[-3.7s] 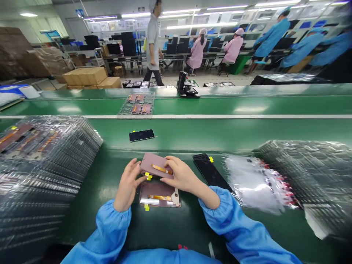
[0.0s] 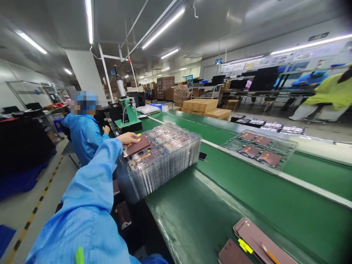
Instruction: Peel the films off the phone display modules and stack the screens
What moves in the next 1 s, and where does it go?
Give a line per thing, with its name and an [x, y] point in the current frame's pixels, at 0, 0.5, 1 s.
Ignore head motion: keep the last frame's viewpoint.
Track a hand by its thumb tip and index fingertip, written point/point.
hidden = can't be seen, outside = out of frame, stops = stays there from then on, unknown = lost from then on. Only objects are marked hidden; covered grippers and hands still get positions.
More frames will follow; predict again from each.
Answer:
display module with red tabs and clear film: [137, 145] [139, 146] [196, 170]
left hand: [138, 140]/[137, 140] [145, 142]/[139, 142] [214, 175]/[207, 169]

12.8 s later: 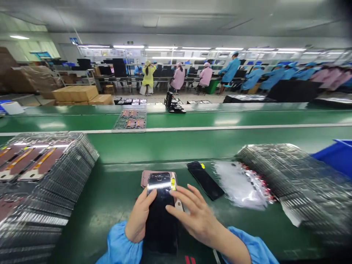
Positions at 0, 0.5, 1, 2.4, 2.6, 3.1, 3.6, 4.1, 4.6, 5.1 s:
small bunch of pink-backed display modules: [161, 209] [163, 186] [189, 174] [180, 185] [178, 185] [186, 188] [185, 187] [190, 180] [191, 188] [191, 183]
left hand: [158, 188]/[161, 181] [154, 177]/[149, 171] unknown
right hand: [183, 210]/[170, 209] [164, 223]/[170, 203] [198, 203]/[179, 181] [188, 225]/[180, 186] [191, 221]/[177, 188] [209, 208]/[192, 198] [206, 207]/[185, 196] [194, 210]/[181, 188] [196, 206]/[192, 186] [195, 207]/[192, 180]

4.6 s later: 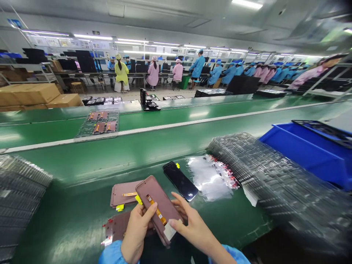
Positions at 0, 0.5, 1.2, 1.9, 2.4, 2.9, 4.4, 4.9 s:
display module with red tabs and clear film: [120, 227] [120, 227] [120, 227] [120, 227] [120, 227] [140, 204] [139, 200] [157, 213]
small bunch of pink-backed display modules: [159, 209] [161, 202] [166, 199] [171, 203] [174, 202] [165, 209] stops
left hand: [160, 202]/[158, 202] [164, 201]/[159, 194] [167, 203]/[169, 197] [153, 217]/[151, 205] [159, 220]/[159, 211] [142, 210]/[144, 207] [146, 215]/[143, 195] [159, 233]/[160, 214]
right hand: [169, 224]/[166, 197] [171, 221]/[164, 191] [173, 221]/[173, 193] [179, 218]/[179, 199] [177, 216]/[181, 197] [166, 217]/[163, 209] [152, 235]/[144, 227] [169, 188]/[166, 191]

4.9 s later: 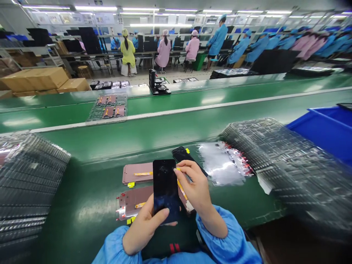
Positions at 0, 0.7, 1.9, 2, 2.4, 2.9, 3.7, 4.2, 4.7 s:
display module with red tabs and clear film: [166, 191] [152, 179] [160, 186] [160, 185] [165, 187] [176, 193] [178, 195] [156, 183] [151, 177]
left hand: [167, 207]/[169, 192] [155, 199]/[155, 182] [161, 211]/[161, 189] [159, 209]/[154, 182] [164, 216]/[174, 214] [173, 229]/[185, 231] [175, 229]/[185, 228] [158, 208]/[162, 203] [157, 197]/[130, 174]
right hand: [178, 169]/[175, 172] [189, 240]/[186, 246] [194, 215]/[190, 220] [190, 217]/[187, 222] [196, 188]/[184, 181] [167, 159]/[180, 170] [166, 160]/[183, 171] [183, 193]/[166, 187] [167, 237]/[158, 235]

